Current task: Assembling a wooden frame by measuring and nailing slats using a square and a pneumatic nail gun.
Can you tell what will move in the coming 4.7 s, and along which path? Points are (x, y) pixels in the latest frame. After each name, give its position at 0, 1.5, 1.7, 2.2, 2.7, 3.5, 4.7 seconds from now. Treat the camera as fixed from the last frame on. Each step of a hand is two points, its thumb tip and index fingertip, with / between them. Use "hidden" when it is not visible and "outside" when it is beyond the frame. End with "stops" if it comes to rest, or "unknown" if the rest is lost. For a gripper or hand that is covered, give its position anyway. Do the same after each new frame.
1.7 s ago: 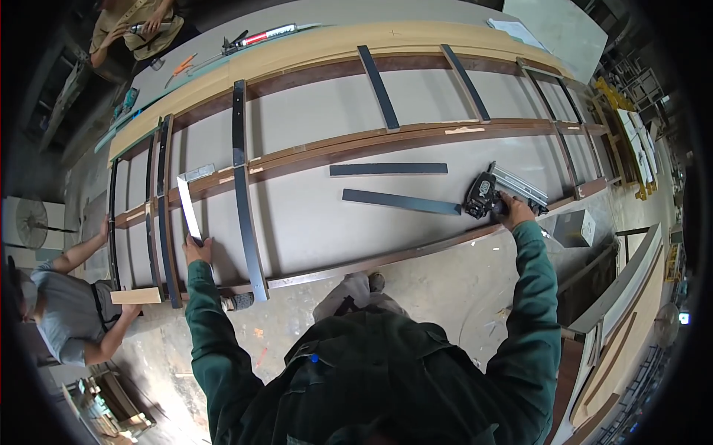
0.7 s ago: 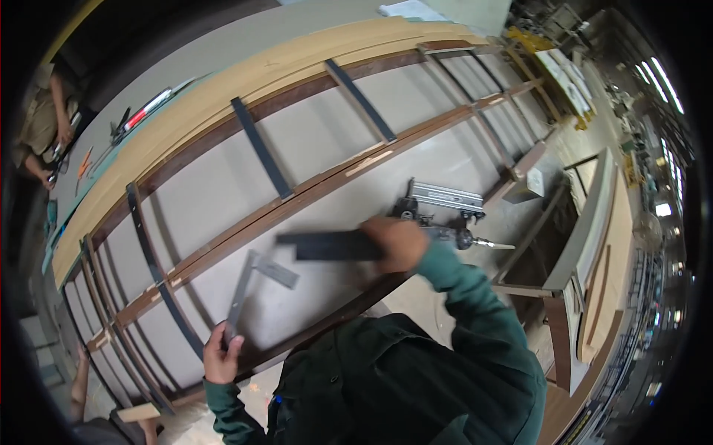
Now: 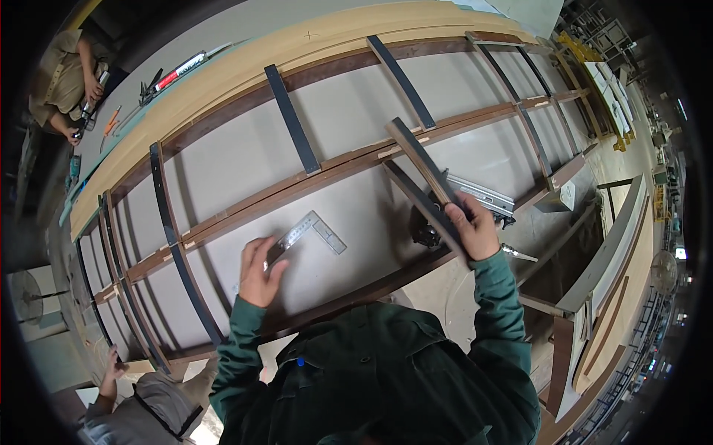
steel try square: (296, 233) (272, 252) (272, 252) (272, 252) (272, 252) (291, 254) (314, 241)
black pneumatic nail gun: (468, 211) (468, 211) (468, 211) (468, 211) (465, 208) (475, 189) (475, 189)
dark-faced wooden slat: (423, 208) (348, 236) (347, 236) (345, 237) (353, 240) (353, 240) (373, 235)
dark-faced wooden slat: (427, 169) (422, 206) stops
left hand: (287, 264)/(274, 239) (338, 205)/(336, 209) (337, 205)/(335, 209) (335, 202)/(329, 200) (230, 214)/(222, 203) (274, 275)/(258, 258) (303, 259)/(301, 238)
right hand: (448, 207)/(450, 194) (366, 267)/(366, 247) (364, 268)/(365, 248) (368, 266)/(370, 244) (474, 238)/(483, 212) (415, 221)/(417, 186) (355, 222)/(350, 201)

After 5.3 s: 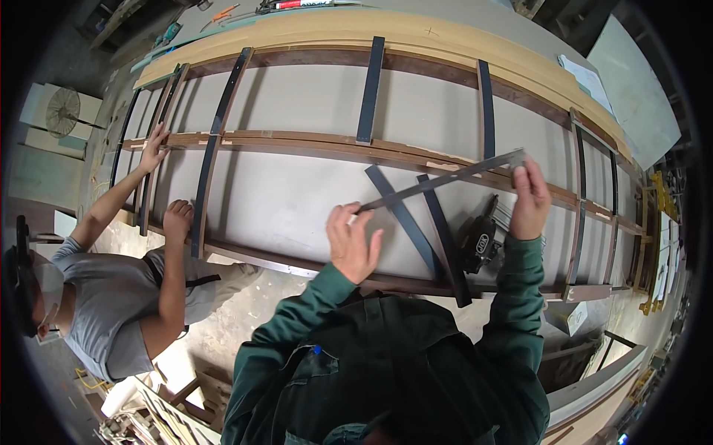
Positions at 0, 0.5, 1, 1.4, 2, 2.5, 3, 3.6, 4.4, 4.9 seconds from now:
steel try square: (457, 176) (532, 154) (465, 172) (423, 170) (373, 174) stops
dark-faced wooden slat: (405, 221) (392, 221) (345, 223) (350, 217) stops
left hand: (374, 229)/(365, 207) (389, 196)/(355, 179) (349, 186)/(333, 165) (354, 195)/(341, 172) (357, 172)/(347, 151) (356, 173)/(347, 153) (358, 172)/(347, 152) (342, 173)/(337, 158) (358, 188)/(348, 169) (358, 188)/(348, 168)
right hand: (514, 170)/(516, 155) (587, 191)/(585, 180) (523, 153)/(522, 139) (467, 133)/(464, 124) (395, 142)/(390, 140) stops

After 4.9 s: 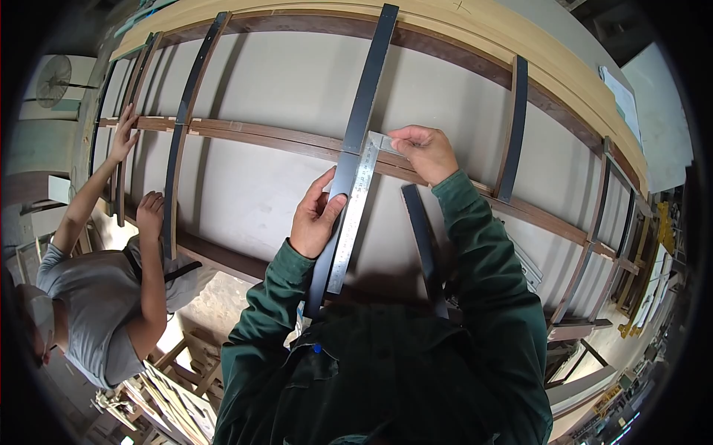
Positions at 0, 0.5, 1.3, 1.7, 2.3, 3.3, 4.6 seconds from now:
right hand: (395, 141)/(390, 136) (396, 144)/(391, 139) (400, 149)/(394, 143) (399, 149)/(394, 143) (399, 148)/(394, 142) (403, 153)/(397, 146) (401, 153)/(395, 144)

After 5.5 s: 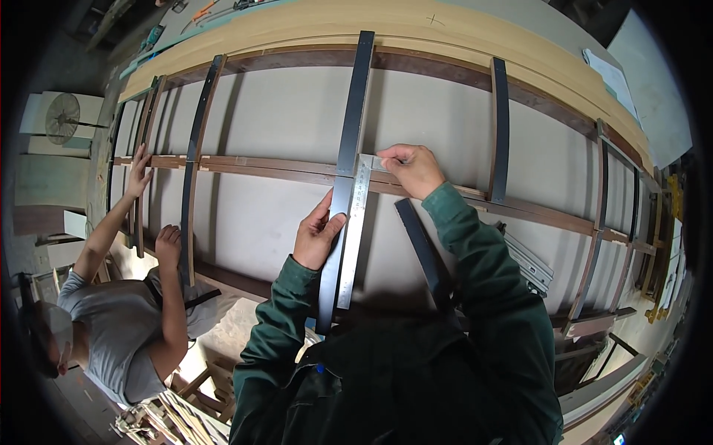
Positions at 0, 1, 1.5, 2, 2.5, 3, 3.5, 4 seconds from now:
steel try square: (356, 216) (355, 218) (356, 217) (365, 205) (372, 216) stops
black pneumatic nail gun: (524, 265) (524, 265) (524, 265) (524, 265) (503, 271) (545, 254) (399, 186) (381, 189)
dark-faced wooden slat: (334, 254) (332, 253) (333, 253) (336, 250) (345, 252) (354, 256) stops
left hand: (343, 217)/(334, 188) (343, 212)/(334, 185) (343, 212)/(335, 185) (346, 208)/(338, 184) (355, 208)/(346, 182) (363, 205)/(353, 177) stops
right hand: (386, 161)/(382, 156) (386, 158)/(381, 154) (386, 157)/(382, 153) (399, 151)/(392, 144) (497, 315)/(509, 273) (533, 287)/(542, 275) (396, 210)/(424, 217) (381, 213)/(406, 218)

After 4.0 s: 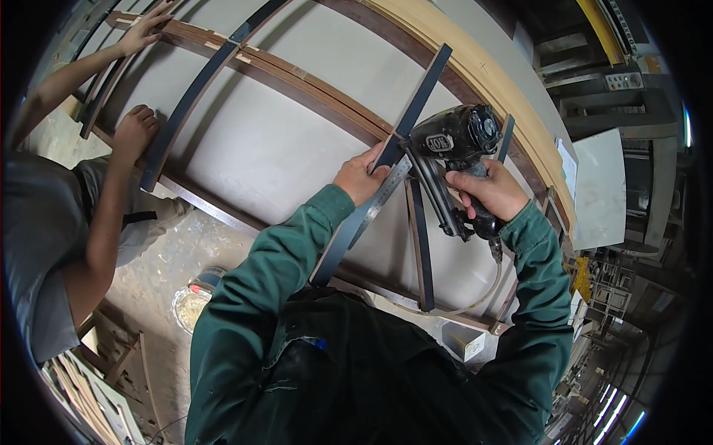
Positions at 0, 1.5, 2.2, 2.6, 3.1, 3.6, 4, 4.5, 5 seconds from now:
steel try square: (389, 187) (363, 172) (353, 168) (355, 170) (363, 169) (366, 170) stops
black pneumatic nail gun: (455, 159) (461, 274) stops
dark-faced wooden slat: (352, 217) (336, 198) (338, 199) stops
left hand: (387, 171)/(382, 145) (298, 269)/(291, 253) (302, 270)/(297, 256) (302, 270)/(298, 256) (306, 268)/(302, 254) (309, 268)/(307, 254) (307, 266)/(297, 257) (308, 265)/(294, 258) (305, 267)/(303, 265)
right hand: (449, 176)/(460, 187) (425, 147)/(419, 143) (418, 140)/(412, 136) stops

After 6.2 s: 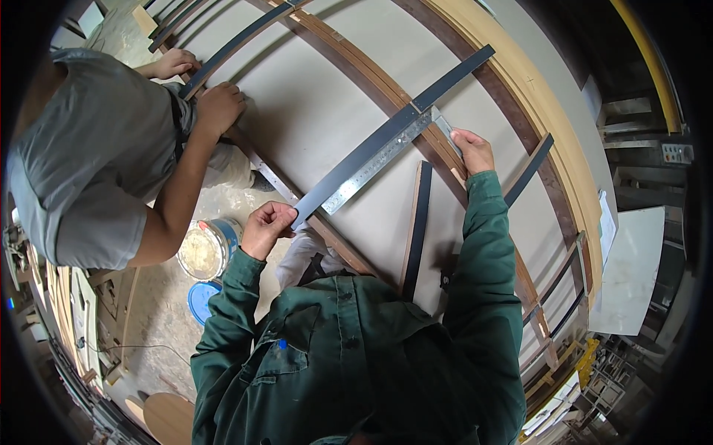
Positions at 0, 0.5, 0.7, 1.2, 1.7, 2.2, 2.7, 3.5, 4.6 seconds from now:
black pneumatic nail gun: (448, 274) (448, 274) (448, 274) (448, 274) (469, 281) (300, 283) (265, 265) (235, 257) (471, 281)
dark-faced wooden slat: (353, 161) (353, 165) (351, 164) (354, 163) (360, 162) (363, 162) (367, 161) (368, 158) (359, 158)
left hand: (292, 210)/(292, 213) (297, 210)/(294, 212) (297, 208)/(293, 211) (299, 207)/(292, 203) (311, 205)/(303, 196) (316, 201)/(307, 191) (321, 203)/(311, 192) (321, 208)/(314, 193) (325, 203)/(317, 173)
right hand: (452, 133)/(450, 130) (455, 130)/(453, 128) (456, 130)/(453, 127) (476, 269)/(492, 247) (470, 301)/(493, 283) (371, 291)/(380, 287) (346, 277)/(357, 278) (335, 262)/(350, 275) (464, 294)/(486, 281)

